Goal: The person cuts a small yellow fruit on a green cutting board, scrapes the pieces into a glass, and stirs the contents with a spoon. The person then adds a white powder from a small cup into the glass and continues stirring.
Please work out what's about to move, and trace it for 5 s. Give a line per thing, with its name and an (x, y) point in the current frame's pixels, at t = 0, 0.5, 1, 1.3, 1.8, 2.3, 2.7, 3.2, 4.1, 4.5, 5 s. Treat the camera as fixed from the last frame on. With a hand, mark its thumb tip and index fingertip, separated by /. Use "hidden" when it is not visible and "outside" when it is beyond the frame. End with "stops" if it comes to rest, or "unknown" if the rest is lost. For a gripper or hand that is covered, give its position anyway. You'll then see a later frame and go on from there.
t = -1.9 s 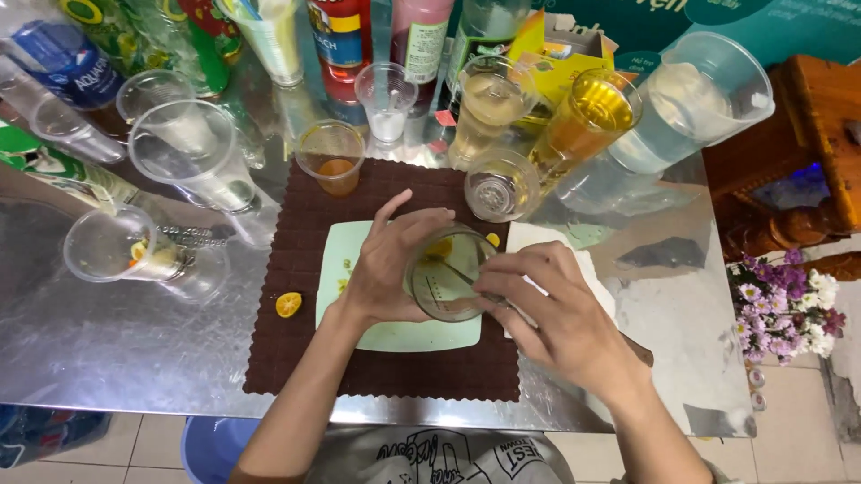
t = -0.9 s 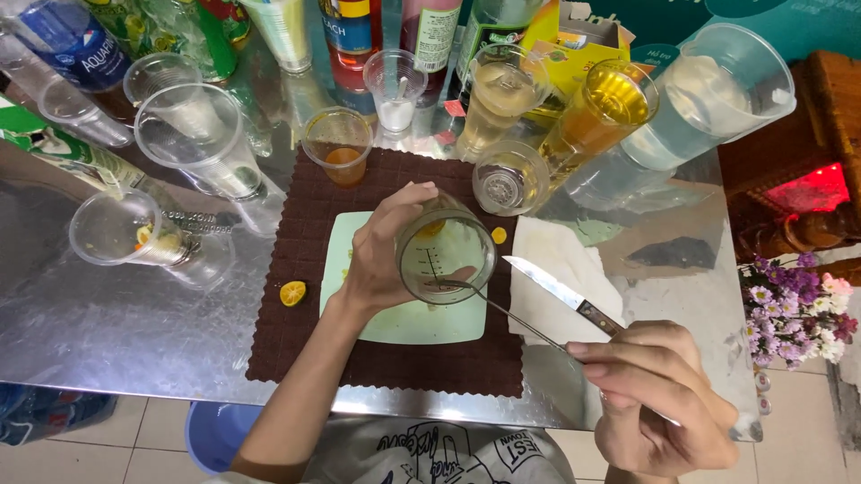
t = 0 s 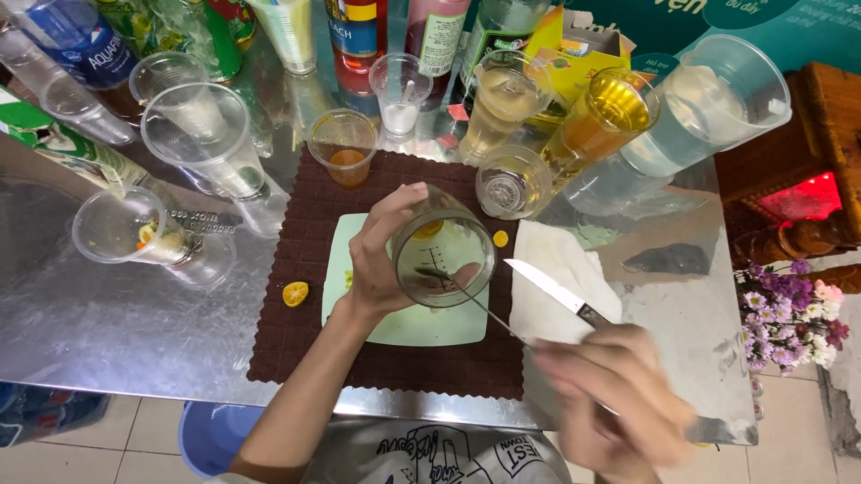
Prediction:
clear measuring glass: (440, 253) (447, 262) (443, 257) (450, 253) (467, 267) stops
long metal spoon: (518, 336) (487, 284) (463, 287) (469, 289) (512, 288) (517, 283) (507, 285) (518, 280) (509, 290) stops
left hand: (475, 266)/(411, 216) (476, 284)/(418, 220) (470, 277)/(409, 221) (472, 281)/(426, 210) (481, 300)/(464, 220) stops
right hand: (562, 365)/(542, 360) (503, 301)/(485, 296) (471, 302)/(469, 295) (492, 309)/(475, 302) (545, 310)/(523, 312) (552, 298)/(518, 300) (544, 301)/(511, 300) (549, 299)/(522, 304) (541, 305)/(513, 307) (531, 316)/(510, 310) (540, 311)/(508, 308)

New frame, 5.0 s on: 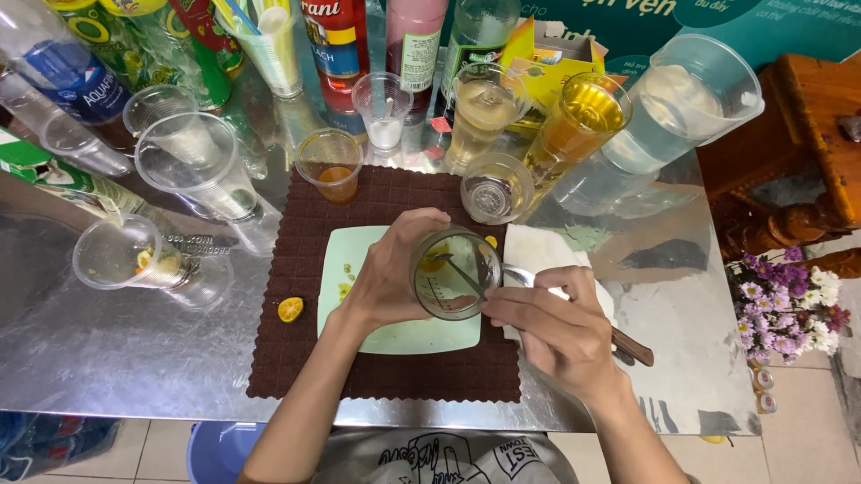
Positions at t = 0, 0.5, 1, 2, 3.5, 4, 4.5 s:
long metal spoon: (482, 294) (473, 293) (474, 269) (480, 283) (460, 278) (465, 266) (475, 263)
right hand: (516, 308)/(487, 308) (504, 297)/(471, 303) (509, 298)/(473, 290) (511, 311)/(482, 304) (491, 300)/(464, 284) (475, 283)/(460, 272) (484, 282)/(482, 271)

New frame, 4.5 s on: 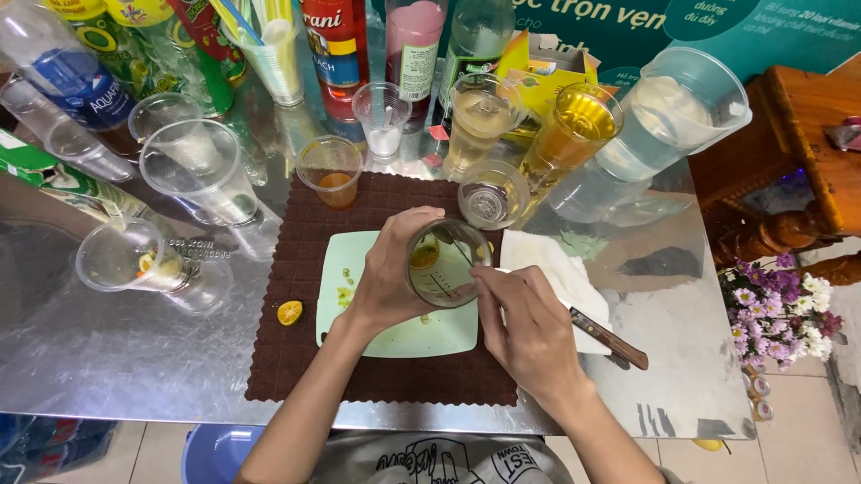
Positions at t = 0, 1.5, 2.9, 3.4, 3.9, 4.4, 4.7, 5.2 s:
long metal spoon: (472, 265) (472, 277) (465, 271) (466, 272) (464, 272) (463, 267) (451, 274) (468, 271)
right hand: (481, 283)/(479, 272) (485, 298)/(480, 285) (469, 277)/(473, 268) (475, 281)/(474, 272) (471, 282)/(472, 273) (467, 278)/(468, 273) (458, 294)/(455, 282) (484, 291)/(473, 279)

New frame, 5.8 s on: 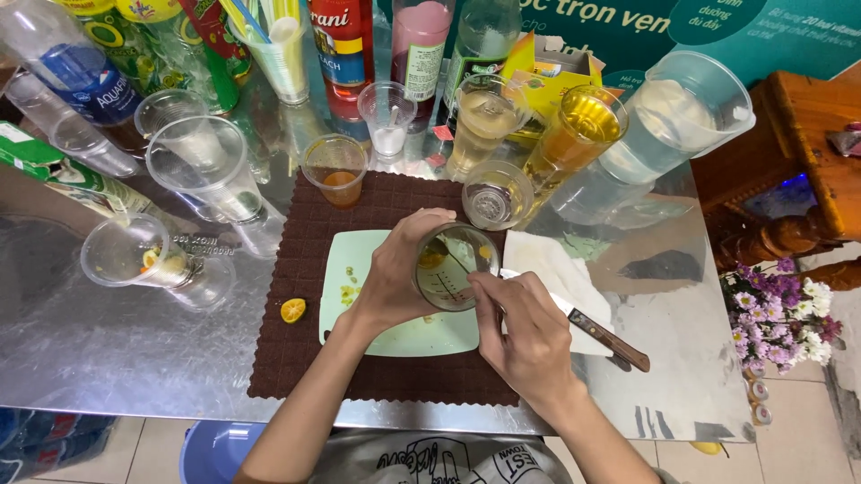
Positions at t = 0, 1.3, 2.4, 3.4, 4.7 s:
long metal spoon: (470, 274) (476, 278) (481, 273) (472, 281) (486, 270)
right hand: (478, 288)/(476, 278) (504, 301)/(477, 290) (512, 303)/(484, 290) (496, 291)/(470, 294) (498, 265)/(485, 262)

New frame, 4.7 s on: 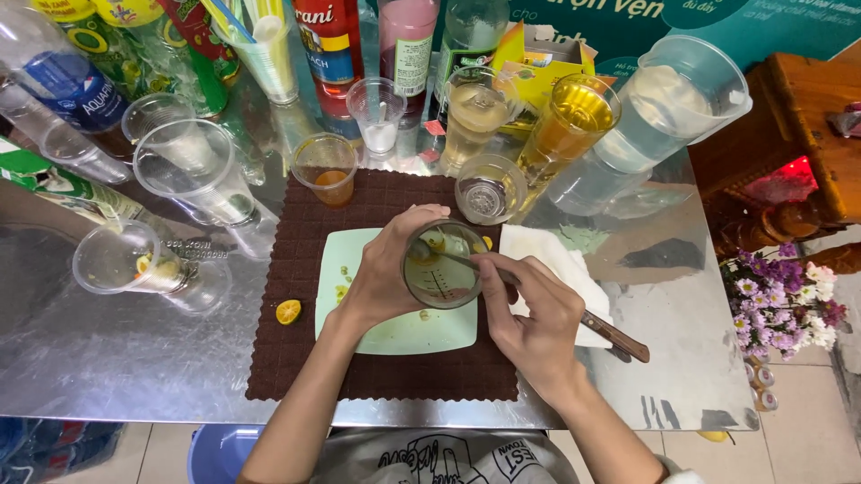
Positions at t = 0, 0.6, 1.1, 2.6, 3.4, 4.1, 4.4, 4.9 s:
long metal spoon: (475, 266) (450, 279) (449, 279) (447, 265) (461, 264) (465, 270) (463, 264) (456, 268)
right hand: (486, 261)/(473, 258) (458, 292)/(456, 284) (451, 289)/(454, 281) (470, 292)/(444, 286) (472, 275)/(455, 269) (472, 280)/(471, 280) (473, 273)/(461, 270) (466, 276)/(455, 273)

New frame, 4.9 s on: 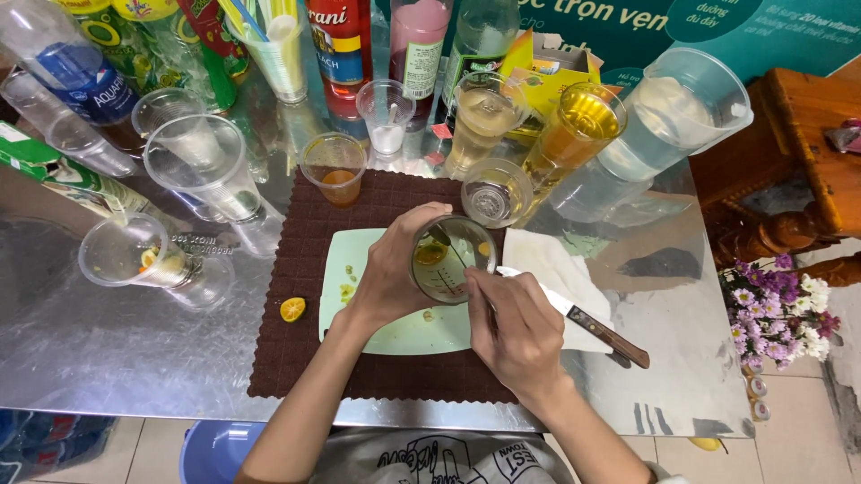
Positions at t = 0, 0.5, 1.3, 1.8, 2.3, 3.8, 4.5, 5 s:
right hand: (476, 277)/(466, 274) (458, 287)/(447, 283) (475, 293)/(473, 284) (477, 290)/(471, 285) (474, 278)/(474, 275) (487, 294)/(463, 287) (482, 272)/(471, 262) (462, 288)/(449, 286)

